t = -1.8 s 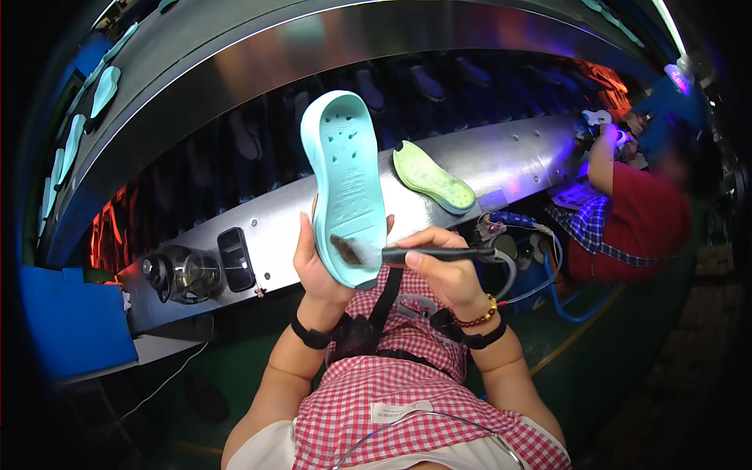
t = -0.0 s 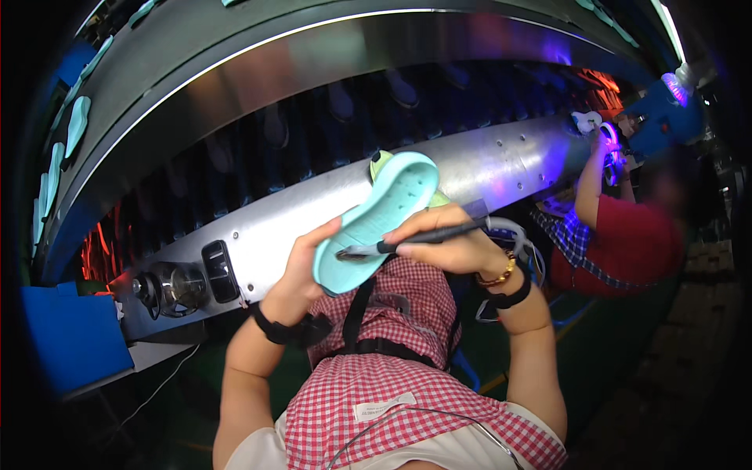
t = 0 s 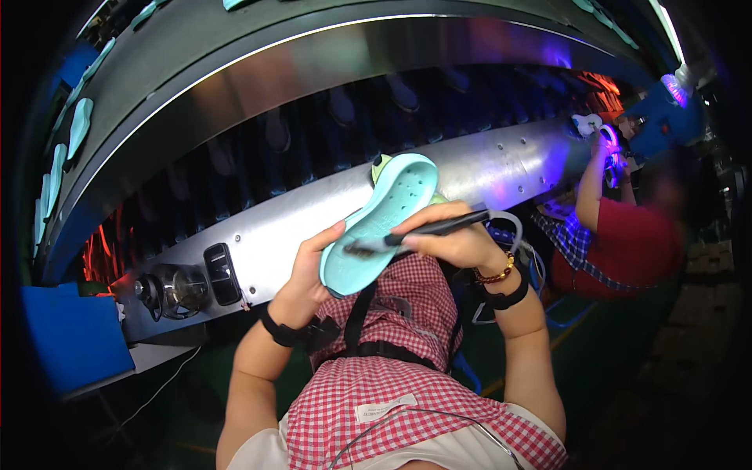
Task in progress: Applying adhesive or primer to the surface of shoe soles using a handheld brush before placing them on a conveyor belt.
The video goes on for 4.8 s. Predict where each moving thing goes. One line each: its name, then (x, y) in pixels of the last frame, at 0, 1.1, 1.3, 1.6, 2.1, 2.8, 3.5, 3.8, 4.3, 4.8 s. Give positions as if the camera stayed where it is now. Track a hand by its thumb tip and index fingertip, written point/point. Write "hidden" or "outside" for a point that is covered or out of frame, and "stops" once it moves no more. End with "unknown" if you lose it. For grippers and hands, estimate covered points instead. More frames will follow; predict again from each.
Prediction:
black-handled glue brush: (417, 234) (447, 220) (447, 221) (467, 218) (467, 217) (456, 214) (454, 207) (443, 214) (414, 205) (406, 202)
turquoise shoe sole: (378, 223) (114, 73) stops
turquoise shoe sole: hidden outside outside outside outside outside outside outside outside (232, 1)
left hand: (343, 221)/(374, 215) outside outside outside outside (216, 52)/(206, 31) (219, 49)/(206, 17) (223, 52)/(215, 26) (250, 44)/(246, 12) (287, 29)/(281, 2)
right hand: (423, 244)/(412, 231) (452, 220)/(446, 212) (446, 219)/(439, 211) (466, 217)/(461, 211) (470, 218)/(464, 212) (461, 216)/(454, 211) (454, 211)/(445, 200) (445, 215)/(432, 209) (415, 205)/(405, 200) (406, 202)/(400, 196)

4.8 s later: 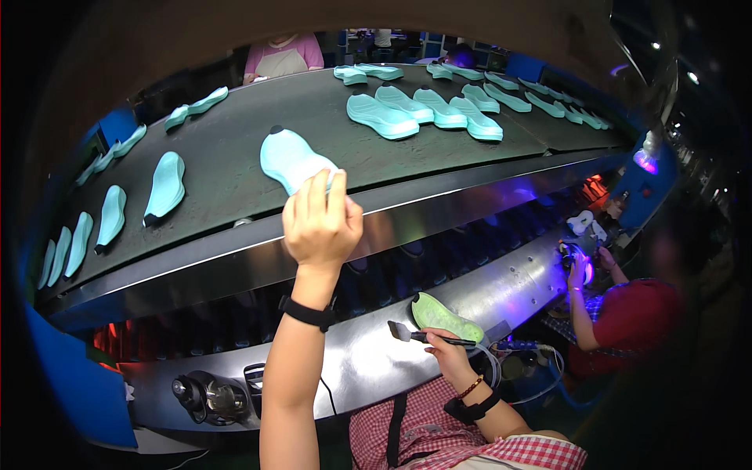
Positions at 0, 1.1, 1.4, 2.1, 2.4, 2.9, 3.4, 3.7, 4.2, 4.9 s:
black-handled glue brush: (430, 337) (453, 346) (472, 339) (479, 337) (493, 335) (452, 354) (435, 378) (467, 370) (476, 395) (472, 380)
turquoise shoe sole: (298, 164) (303, 170) (336, 162) (273, 194) (301, 279) (430, 383) (417, 377) (421, 387) (418, 380) (404, 378)
left hand: (343, 200)/(339, 174) (346, 201)/(345, 179) (340, 195)/(333, 169) (233, 219)/(234, 205) (276, 336)/(277, 301) (363, 371)/(411, 352) (361, 373)/(392, 351) (357, 376)/(401, 355) (349, 377)/(396, 348) (310, 397)/(353, 340)
right hand: (431, 338)/(424, 332) (452, 347)/(446, 339) (467, 339)/(460, 332) (475, 341)/(470, 331) (490, 337)/(484, 328) (452, 356)/(444, 347) (433, 388)/(425, 377) (462, 384)/(452, 373) (469, 401)/(459, 393) (469, 396)/(459, 385)

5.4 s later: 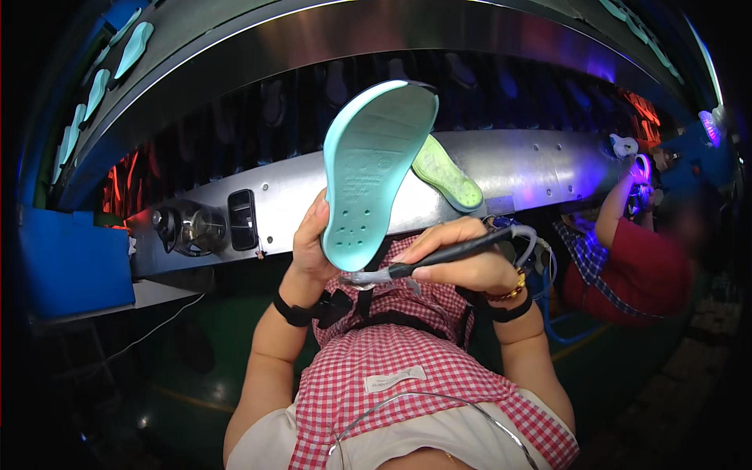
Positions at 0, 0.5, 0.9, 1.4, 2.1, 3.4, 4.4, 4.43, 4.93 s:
black-handled glue brush: (423, 261) (437, 260) (446, 230) (426, 221) (428, 231) (416, 268) (432, 228) (426, 226) (447, 222)
turquoise shoe sole: (371, 170) (392, 227) (370, 230) (354, 222) (320, 198) (353, 144) (376, 206) (380, 202) (323, 159)
left hand: (319, 199)/(353, 177) (363, 214)/(383, 211) (316, 215)/(349, 214) (299, 193)/(365, 177) (257, 189)/(321, 150) (301, 166)/(350, 149) (346, 197)/(369, 193) (349, 197)/(375, 193) (274, 174)/(311, 160)
right hand: (415, 266)/(404, 248) (437, 274)/(421, 264) (444, 253)/(433, 234) (417, 231)/(410, 214) (413, 259)/(404, 237) (412, 274)/(397, 255) (431, 244)/(416, 228) (425, 239)/(410, 221) (449, 233)/(440, 213)

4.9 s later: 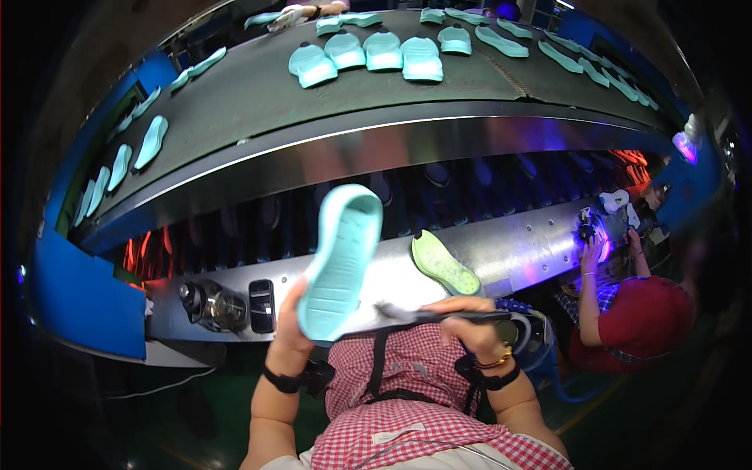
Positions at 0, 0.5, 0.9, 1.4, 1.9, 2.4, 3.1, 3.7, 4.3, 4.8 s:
black-handled glue brush: (442, 315) (465, 293) (463, 292) (476, 291) (478, 282) (427, 283) (421, 298) (428, 303) (424, 306) (436, 340)
turquoise shoe sole: (340, 263) (194, 121) stops
turquoise shoe sole: (313, 66) (313, 66) (314, 61) (351, 60) (299, 164) (397, 305) (376, 307) (353, 289) (342, 269) (402, 284)
left hand: (299, 276)/(330, 264) (227, 87)/(243, 96) (320, 94)/(313, 66) (350, 83)/(344, 74) (282, 222)/(288, 190) (346, 282)/(400, 274) (328, 283)/(375, 272) (295, 286)/(345, 254) (290, 278)/(341, 246) (356, 283)/(390, 283)
right hand: (444, 323)/(436, 308) (470, 296)/(462, 286) (467, 292)/(460, 286) (480, 294)/(474, 285) (474, 287)/(474, 274) (428, 287)/(422, 277) (414, 307)/(409, 296) (422, 314)/(414, 299) (424, 314)/(416, 303) (434, 355)/(421, 346)

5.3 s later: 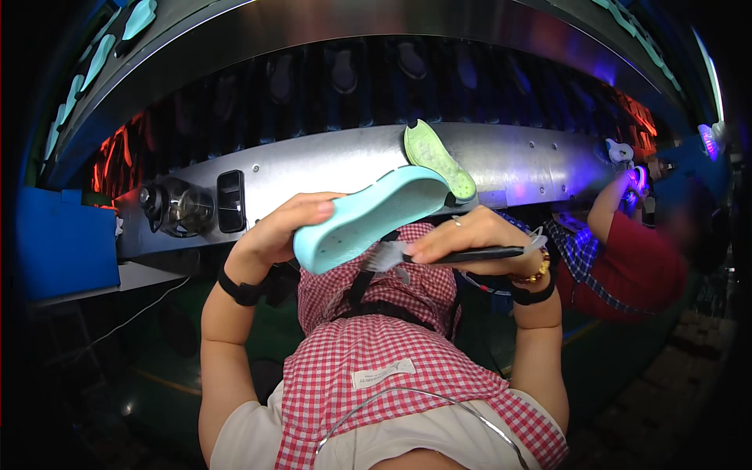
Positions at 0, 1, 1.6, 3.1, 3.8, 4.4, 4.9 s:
black-handled glue brush: (441, 255) (416, 252) (412, 231) (430, 262) (431, 181) (452, 158) (464, 175)
turquoise shoe sole: (370, 219) (332, 202) (300, 178) (374, 216) (353, 178) (154, 2) (145, 8)
left hand: (331, 206)/(360, 203) (277, 178)/(340, 156) (234, 169)/(306, 129) (348, 191)/(368, 196) (332, 172)/(364, 167) (155, 10)/outside outside
right hand: (442, 267)/(426, 258) (404, 258)/(397, 237) (412, 247)/(402, 231) (424, 266)/(402, 263) (426, 178)/(421, 161) (469, 161)/(459, 148) (473, 161)/(467, 146)

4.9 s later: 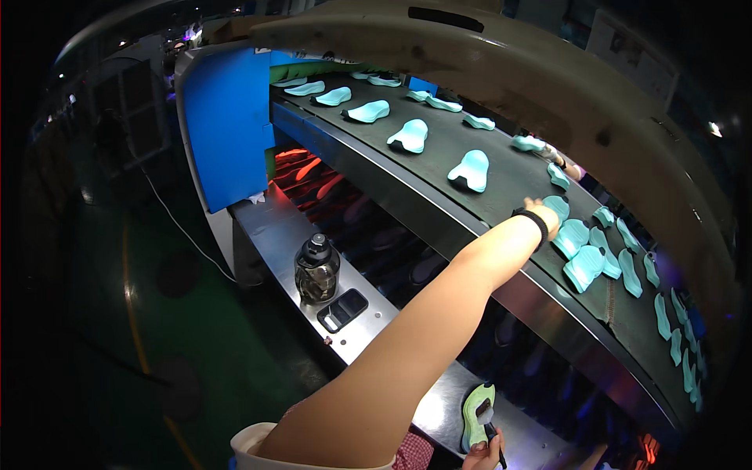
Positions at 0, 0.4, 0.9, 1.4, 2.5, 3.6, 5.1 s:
black-handled glue brush: (492, 435) (496, 437) (507, 435) (480, 435) (472, 408) (461, 431) (466, 449)
turquoise shoe sole: (556, 210) (525, 225) (482, 326) (449, 409) (422, 393) (429, 358) (417, 378)
left hand: (545, 232)/(550, 212) (548, 253)/(541, 247) (453, 329)/(478, 335) (448, 372)/(473, 390) (412, 348)/(450, 372) (403, 321)/(453, 335) (416, 331)/(449, 362)
right hand: (507, 429)/(510, 419) (497, 438)/(504, 427) (509, 429)/(506, 419) (481, 439)/(486, 430) (454, 415)/(457, 405) (455, 436)/(457, 425) (457, 455)/(466, 440)

